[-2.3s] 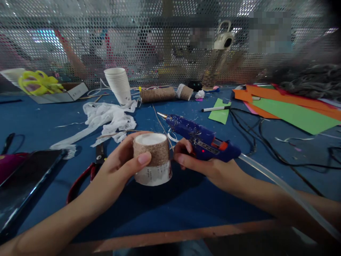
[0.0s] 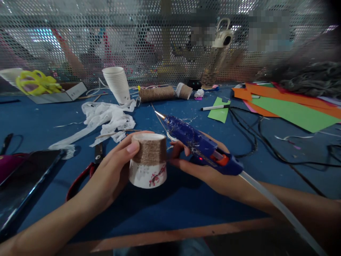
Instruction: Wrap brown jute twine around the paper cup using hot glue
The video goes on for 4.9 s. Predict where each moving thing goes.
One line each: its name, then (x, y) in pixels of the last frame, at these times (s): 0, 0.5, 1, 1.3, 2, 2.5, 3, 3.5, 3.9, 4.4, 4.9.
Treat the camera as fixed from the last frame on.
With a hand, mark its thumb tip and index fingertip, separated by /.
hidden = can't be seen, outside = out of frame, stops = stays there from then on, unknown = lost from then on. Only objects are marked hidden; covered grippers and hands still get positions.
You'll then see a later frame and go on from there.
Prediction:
twine-wrapped paper cup: (148, 161) (141, 167) (135, 156) (132, 154) (126, 151) (128, 151) (127, 151) (127, 150) (130, 150) (129, 151) (127, 151)
blue hot glue gun: (201, 145) (219, 135) (210, 169) (218, 159) (209, 159) (212, 163) (214, 165) (215, 165) (215, 169) (215, 174) (214, 167)
spool of brown jute twine: (157, 94) (154, 94) (150, 94) stops
left hand: (141, 141)/(152, 138) (136, 137)/(155, 137) (124, 131)/(149, 132) (123, 131)/(144, 128) (111, 125)/(135, 123) (114, 129)/(137, 124) (111, 130)/(133, 125) (112, 130)/(129, 123) (117, 130)/(132, 122) (121, 136)/(135, 120) (111, 136)/(130, 120)
right hand: (176, 163)/(182, 155) (178, 154)/(196, 152) (175, 199)/(187, 188) (182, 177)/(193, 172) (180, 166)/(198, 174) (184, 169)/(200, 179) (190, 167)/(201, 176) (191, 169)/(201, 175) (189, 173)/(203, 179) (189, 177)/(204, 179) (190, 171)/(203, 176)

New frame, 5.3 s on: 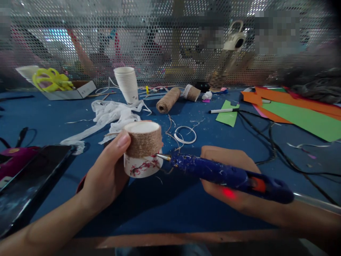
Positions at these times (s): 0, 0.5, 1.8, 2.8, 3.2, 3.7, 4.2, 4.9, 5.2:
twine-wrapped paper cup: (143, 149) (141, 151) (142, 152) (141, 151) (141, 151) (150, 153) (154, 151) stops
blue hot glue gun: (228, 176) (227, 174) (232, 179) (229, 173) (229, 176) (236, 152) (221, 153) (217, 159) (223, 157)
left hand: (135, 130)/(149, 119) (135, 131)/(149, 131) (137, 127)/(145, 129) (128, 123)/(143, 126) (134, 127)/(142, 128) (140, 133)/(151, 132) (148, 135)/(155, 132) (149, 135)/(149, 127) (153, 137)/(150, 128)
right hand: (200, 178)/(218, 184) (200, 175)/(217, 181) (200, 178)/(214, 184) (200, 173)/(217, 180) (200, 176)/(215, 181) (196, 159)/(205, 163) (182, 176)/(192, 163) (178, 181)/(185, 165) (181, 170)/(188, 163)

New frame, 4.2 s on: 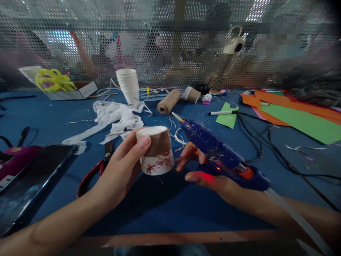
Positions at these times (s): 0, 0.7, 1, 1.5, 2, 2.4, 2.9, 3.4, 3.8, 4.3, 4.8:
twine-wrapped paper cup: (156, 151) (155, 148) (155, 150) (156, 152) (158, 154) (159, 156) (162, 158) (165, 159) stops
blue hot glue gun: (221, 154) (217, 160) (222, 158) (225, 152) (219, 145) (217, 144) (216, 145) (217, 147) (217, 147) (217, 150) (218, 151)
left hand: (150, 136)/(156, 132) (151, 135)/(151, 128) (155, 137)/(152, 129) (156, 140)/(153, 131) (157, 142)/(154, 133) (159, 144)/(155, 135) (162, 143)/(161, 136) (162, 144)/(164, 139) (161, 146)/(163, 138) (159, 156)/(164, 137) (160, 163)/(164, 136)
right hand: (183, 176)/(192, 163) (179, 181)/(186, 165) (182, 170)/(189, 163) (185, 164)/(197, 162) (183, 156)/(200, 159) (183, 157)/(197, 160) (183, 157)/(198, 159) (185, 159)/(199, 162) (185, 160)/(200, 162) (187, 166)/(201, 164) (187, 167)/(202, 164)

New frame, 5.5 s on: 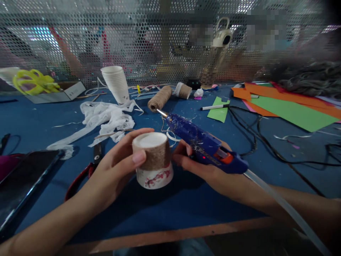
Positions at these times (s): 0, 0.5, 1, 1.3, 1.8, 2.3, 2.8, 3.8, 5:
right hand: (173, 158)/(186, 156) (171, 166)/(185, 161) (172, 159)/(188, 156) (172, 160)/(187, 156) (173, 160)/(187, 156) (172, 161)/(185, 156) (173, 162)/(187, 158) (172, 162)/(184, 160) (173, 166)/(187, 160)

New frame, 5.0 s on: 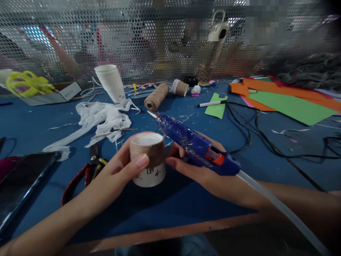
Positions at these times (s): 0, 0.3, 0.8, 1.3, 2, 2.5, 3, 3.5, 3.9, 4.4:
twine-wrapped paper cup: (148, 159) (145, 158) (141, 152) (133, 149) (124, 147) stops
blue hot glue gun: (196, 144) (198, 145) (204, 159) (212, 165) (203, 155) (204, 163) stops
left hand: (140, 151)/(149, 136) (142, 148)/(148, 132) (135, 137)/(145, 128) (125, 138)/(135, 127) (116, 134)/(125, 126) (121, 137)/(126, 127) (119, 137)/(125, 126) (121, 136)/(125, 126) (113, 131)/(127, 123) (118, 135)/(129, 124)
right hand: (168, 165)/(181, 158) (166, 163)/(182, 158) (169, 176)/(180, 170) (172, 170)/(188, 168) (179, 159)/(191, 166) (183, 167)/(192, 172) (187, 165)/(197, 171) stops

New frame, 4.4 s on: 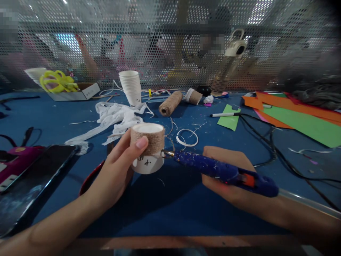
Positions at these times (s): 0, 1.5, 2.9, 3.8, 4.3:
twine-wrapped paper cup: (148, 148) (147, 149) (146, 150) (165, 162) (160, 155)
blue hot glue gun: (224, 172) (225, 173) (223, 172) (210, 144) (217, 153)
left hand: (145, 136)/(152, 127) (144, 129)/(155, 128) (138, 129)/(151, 124) (164, 143)/(169, 140) (159, 141)/(161, 135)
right hand: (203, 174)/(217, 179) (202, 173)/(217, 180) (204, 173)/(218, 180) (191, 155)/(194, 153) (184, 168)/(196, 165)

